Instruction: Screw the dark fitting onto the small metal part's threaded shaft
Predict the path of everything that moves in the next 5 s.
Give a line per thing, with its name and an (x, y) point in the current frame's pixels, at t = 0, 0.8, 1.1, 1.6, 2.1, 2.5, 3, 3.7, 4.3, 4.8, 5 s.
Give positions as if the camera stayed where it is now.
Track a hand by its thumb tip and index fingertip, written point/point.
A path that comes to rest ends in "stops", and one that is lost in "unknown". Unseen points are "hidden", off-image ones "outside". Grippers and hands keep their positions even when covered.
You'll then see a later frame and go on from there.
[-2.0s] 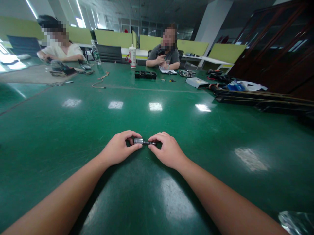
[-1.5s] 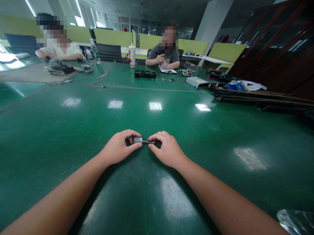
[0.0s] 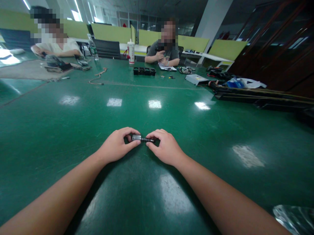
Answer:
dark fitting: (151, 140) (151, 141) (154, 139) (158, 138) (150, 141) stops

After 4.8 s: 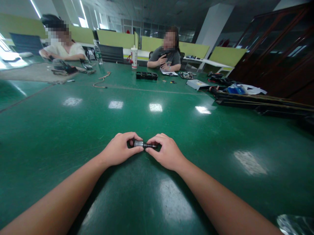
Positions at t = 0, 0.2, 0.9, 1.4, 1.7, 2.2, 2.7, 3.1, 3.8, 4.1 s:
dark fitting: (151, 146) (151, 146) (157, 143) (159, 141) (159, 141) (151, 145) stops
right hand: (148, 149)/(147, 147) (148, 149)/(147, 147) (155, 144)/(151, 142) (157, 142)/(152, 139) (158, 142)/(152, 139) (152, 147)/(146, 136) (150, 148)/(145, 142) (149, 149)/(145, 146) stops

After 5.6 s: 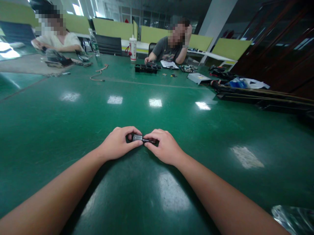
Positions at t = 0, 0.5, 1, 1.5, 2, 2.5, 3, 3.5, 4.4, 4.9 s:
dark fitting: (150, 140) (150, 141) (151, 140) (157, 136) (150, 139) (149, 141) (150, 141) (149, 141) (151, 141) (154, 139)
right hand: (146, 144)/(143, 140) (146, 144)/(143, 140) (147, 143)/(145, 141) (154, 139)/(152, 137) (150, 140)/(146, 137) (148, 144)/(143, 138) (146, 145)/(143, 140) (147, 144)/(146, 141) (149, 144)/(146, 141) (151, 142)/(150, 140)

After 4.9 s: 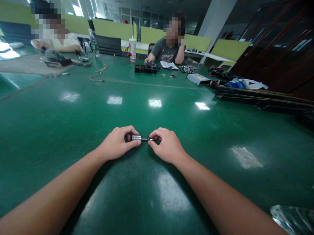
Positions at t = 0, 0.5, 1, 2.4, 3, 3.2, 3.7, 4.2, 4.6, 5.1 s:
right hand: (150, 142)/(149, 140) (157, 137)/(154, 136) (147, 143)/(143, 140) (146, 144)/(143, 141) (146, 143)/(143, 140) (147, 143)/(143, 140) (155, 139)/(152, 136) (155, 139)/(151, 136) (149, 143)/(142, 137) (149, 143)/(143, 138)

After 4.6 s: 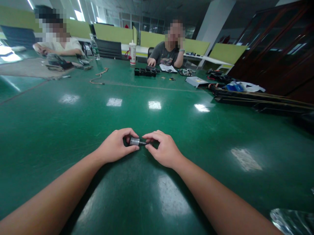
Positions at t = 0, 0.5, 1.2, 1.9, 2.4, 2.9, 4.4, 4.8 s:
dark fitting: (148, 144) (148, 144) (148, 145) (148, 144) (148, 144) (148, 144) (155, 140) (148, 143)
right hand: (148, 146)/(142, 140) (148, 146)/(142, 141) (147, 147)/(142, 143) (145, 148)/(142, 144) (146, 147)/(145, 145) (146, 147)/(145, 144) (151, 143)/(149, 140) (148, 146)/(142, 137)

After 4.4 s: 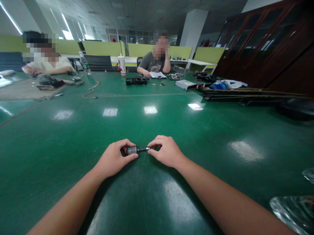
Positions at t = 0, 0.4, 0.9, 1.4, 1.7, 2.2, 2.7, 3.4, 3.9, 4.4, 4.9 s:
dark fitting: (154, 148) (147, 152) (146, 152) (147, 152) (148, 152) (148, 150) (150, 149) (151, 149) (155, 145) (154, 147) (146, 151)
right hand: (149, 151)/(147, 148) (147, 155)/(140, 146) (146, 155)/(141, 150) (143, 157)/(140, 152) (144, 156)/(144, 153) (146, 154)/(145, 152) (148, 152)/(147, 150) (148, 152)/(147, 150) (152, 149)/(150, 147) (150, 150)/(148, 148) (147, 154)/(140, 149)

